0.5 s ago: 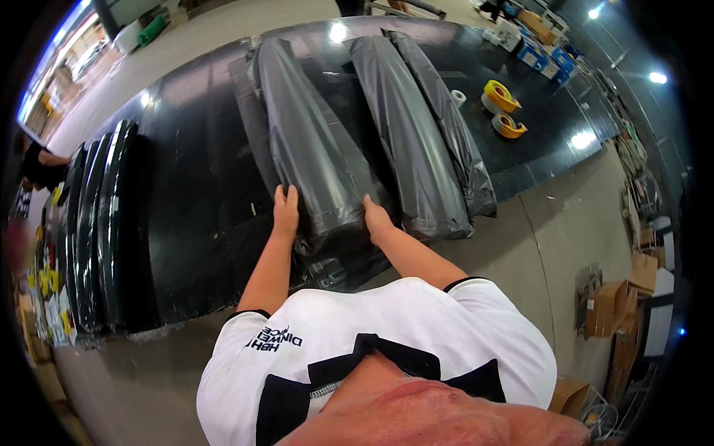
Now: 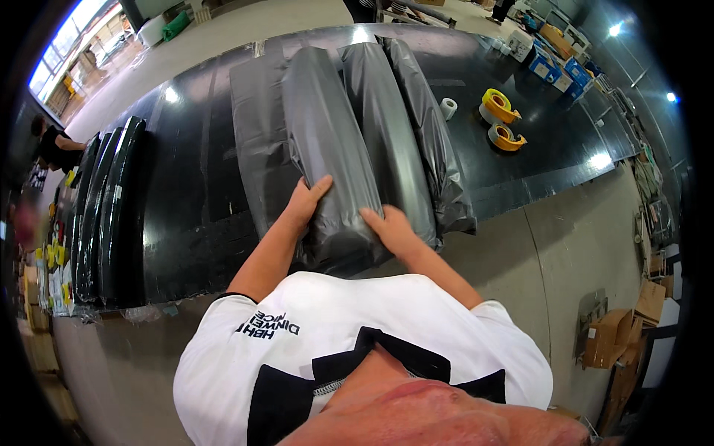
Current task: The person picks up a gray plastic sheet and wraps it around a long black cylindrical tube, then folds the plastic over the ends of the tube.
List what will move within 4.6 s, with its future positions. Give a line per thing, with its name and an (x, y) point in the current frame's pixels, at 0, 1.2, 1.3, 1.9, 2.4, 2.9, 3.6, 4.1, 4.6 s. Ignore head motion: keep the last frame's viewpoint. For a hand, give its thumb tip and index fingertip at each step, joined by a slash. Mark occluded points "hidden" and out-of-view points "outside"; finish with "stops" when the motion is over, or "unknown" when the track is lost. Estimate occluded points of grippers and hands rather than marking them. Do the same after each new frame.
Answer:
gray plastic-wrapped roll: (329, 151) (369, 153) (370, 152) (367, 160) stops
left hand: (329, 179)/(320, 174) (389, 211)/(370, 200) (389, 211)/(369, 200) (302, 207)/(301, 203) (278, 228)/(259, 225) (265, 235)/(265, 231) (243, 220)/(230, 202) (478, 128)/(489, 110) (477, 117)/(492, 103)
right hand: (362, 211)/(367, 217) (478, 196)/(483, 185) (479, 194)/(485, 186) (461, 184)/(474, 161) (316, 223)/(330, 194) (311, 230)/(329, 206) (502, 196)/(513, 175) (507, 168)/(509, 150) (494, 150)/(490, 144)

